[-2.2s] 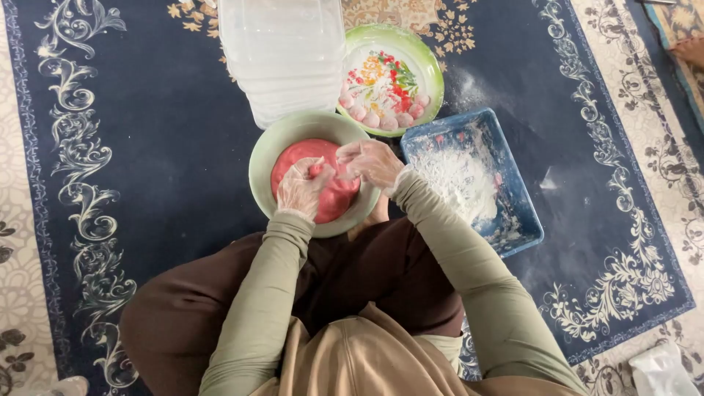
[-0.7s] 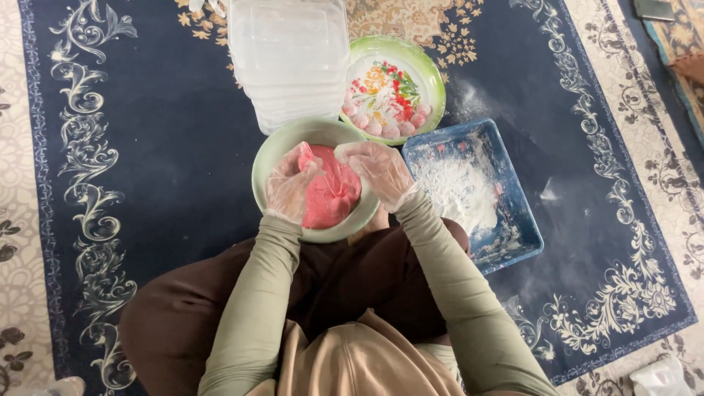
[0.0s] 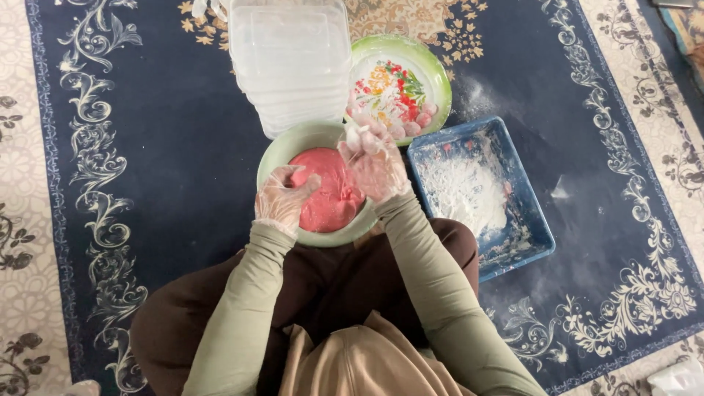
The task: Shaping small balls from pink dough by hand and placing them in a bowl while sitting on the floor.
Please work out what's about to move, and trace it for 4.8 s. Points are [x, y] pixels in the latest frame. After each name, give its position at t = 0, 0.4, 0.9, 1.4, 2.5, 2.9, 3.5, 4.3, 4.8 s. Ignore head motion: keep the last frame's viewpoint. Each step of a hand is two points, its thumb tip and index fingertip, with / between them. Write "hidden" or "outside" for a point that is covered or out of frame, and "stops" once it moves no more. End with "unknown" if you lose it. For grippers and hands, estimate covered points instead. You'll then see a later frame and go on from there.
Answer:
small piece of pink dough: [297, 178] [308, 167] [298, 168] [306, 162] [304, 164] [309, 164] [325, 166] [306, 162] [304, 167]
left hand: [322, 177]/[302, 171] [322, 162]/[315, 151] [308, 167]/[301, 173] [310, 167]/[311, 163] [310, 166]/[304, 151] [323, 174]/[306, 151] [331, 176]/[313, 155] [310, 168]/[288, 141] [313, 167]/[293, 145]
right hand: [358, 132]/[354, 110] [333, 145]/[319, 140] [383, 163]/[356, 158] [343, 183]/[347, 156] [346, 154]/[312, 132] [328, 169]/[313, 147] [353, 146]/[349, 145] [375, 145]/[333, 130] [370, 149]/[333, 142]

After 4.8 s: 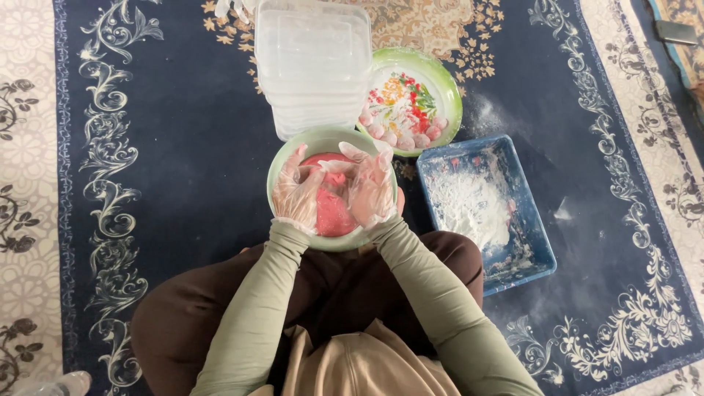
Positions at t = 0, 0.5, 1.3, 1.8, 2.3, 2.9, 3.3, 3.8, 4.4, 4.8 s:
small piece of pink dough: [319, 168] [332, 163] [315, 172] [326, 168] [309, 166] [315, 167] [317, 168] [330, 167] [317, 162] [311, 168]
left hand: [328, 169]/[310, 147] [317, 158]/[295, 139] [330, 173]/[301, 147] [298, 156]/[292, 147] [322, 168]/[295, 141] [341, 173]/[312, 142] [339, 174]/[314, 152] [299, 158]/[290, 143] [316, 160]/[295, 137] [327, 166]/[297, 145]
right hand: [385, 154]/[348, 146] [363, 168]/[361, 148] [381, 164]/[341, 148] [402, 151]/[365, 143] [371, 165]/[321, 143] [384, 159]/[350, 136] [378, 154]/[337, 151] [359, 166]/[357, 140] [391, 167]/[348, 136] [347, 172]/[332, 153]

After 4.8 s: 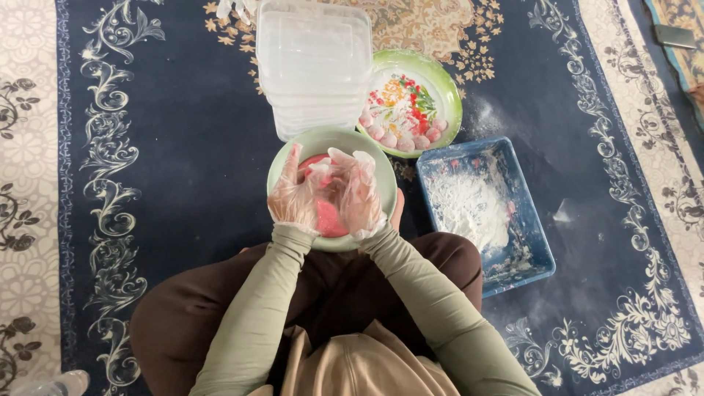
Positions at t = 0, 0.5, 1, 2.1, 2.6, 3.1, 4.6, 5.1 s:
small piece of pink dough: [311, 169] [322, 171] [312, 169] [330, 169] [318, 167] [314, 167] stops
left hand: [326, 168]/[297, 146] [311, 156]/[287, 144] [314, 164]/[296, 141] [311, 158]/[275, 140] [321, 161]/[290, 141] [302, 156]/[270, 137] [333, 169]/[302, 143] [293, 166]/[291, 142]
right hand: [347, 173]/[332, 155] [378, 171]/[356, 143] [383, 180]/[341, 134] [408, 146]/[365, 135] [370, 160]/[332, 138] [397, 168]/[364, 126] [382, 169]/[347, 135] [331, 192]/[324, 149]

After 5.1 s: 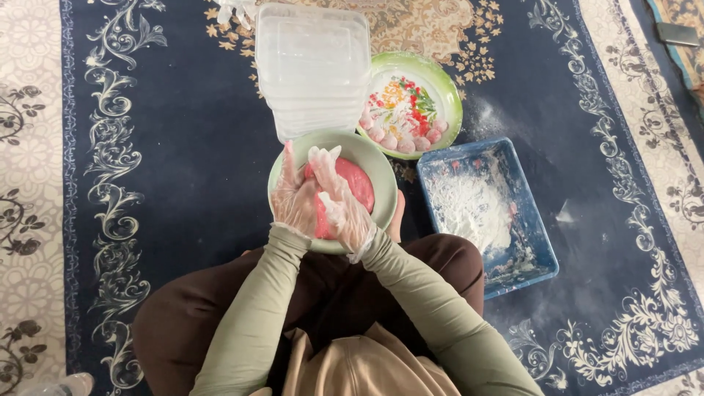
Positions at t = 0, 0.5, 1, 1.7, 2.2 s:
small piece of pink dough: [310, 173] [315, 167] [308, 172] [324, 181] [324, 170]
left hand: [291, 170]/[290, 147] [312, 171]/[281, 142] [309, 166]/[272, 142] [337, 178]/[326, 165] [309, 170]/[302, 161]
right hand: [328, 196]/[321, 153] [373, 166]/[360, 140] [364, 183]/[347, 153] [364, 180]/[345, 171] [352, 181]/[344, 168]

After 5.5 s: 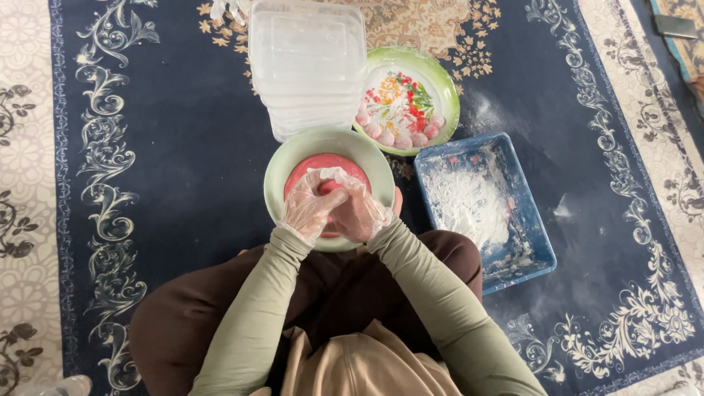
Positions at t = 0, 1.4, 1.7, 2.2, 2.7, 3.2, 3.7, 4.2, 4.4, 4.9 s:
small piece of pink dough: [328, 187] [325, 190] [322, 187] [323, 172] [313, 169] [326, 165] [318, 167] [325, 172] [320, 185] [319, 176]
left hand: [353, 188]/[342, 178] [341, 186]/[338, 185] [340, 184]/[331, 187] [318, 162]/[311, 153] [324, 160]/[302, 144] [320, 165]/[311, 146] [319, 164]/[293, 138] [326, 174]/[316, 155] [335, 172]/[326, 171] [304, 161]/[313, 168]
right hand: [390, 181]/[338, 182] [394, 185]/[334, 183] [334, 195]/[319, 178] [366, 173]/[351, 157] [349, 158]/[334, 146] [333, 177]/[329, 160] [356, 166]/[342, 162] [342, 190]/[343, 177] [348, 175]/[338, 176] [349, 157]/[337, 161]

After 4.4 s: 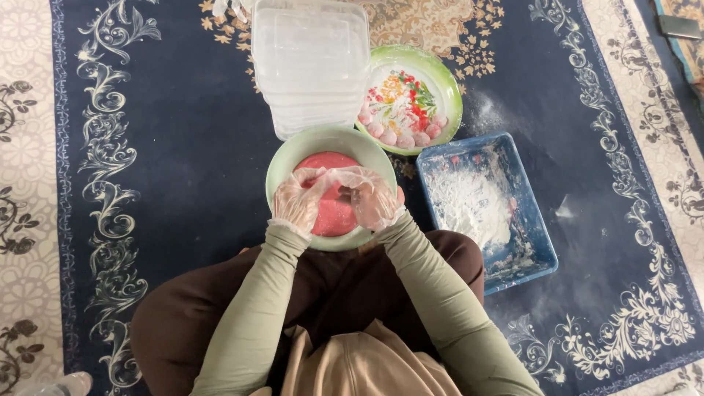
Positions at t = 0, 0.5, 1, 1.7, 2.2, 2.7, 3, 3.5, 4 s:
small piece of pink dough: [321, 185] [321, 176] [327, 171] [313, 173] [330, 172] [333, 185] hidden hidden hidden
left hand: [336, 172]/[327, 171] [306, 161]/[315, 168] [318, 161]/[316, 154] [305, 159]/[312, 161] [327, 168]/[328, 160] [326, 182]/[333, 157] [325, 196]/[318, 156] [324, 210]/[316, 150] [294, 175]/[316, 149]
right hand: [350, 175]/[340, 176] [350, 158]/[338, 161] [331, 170]/[333, 160] [313, 194]/[317, 179] [364, 158]/[349, 159] [369, 180]/[332, 161] [346, 177]/[338, 145] [326, 222]/[307, 157] [372, 188]/[337, 150]

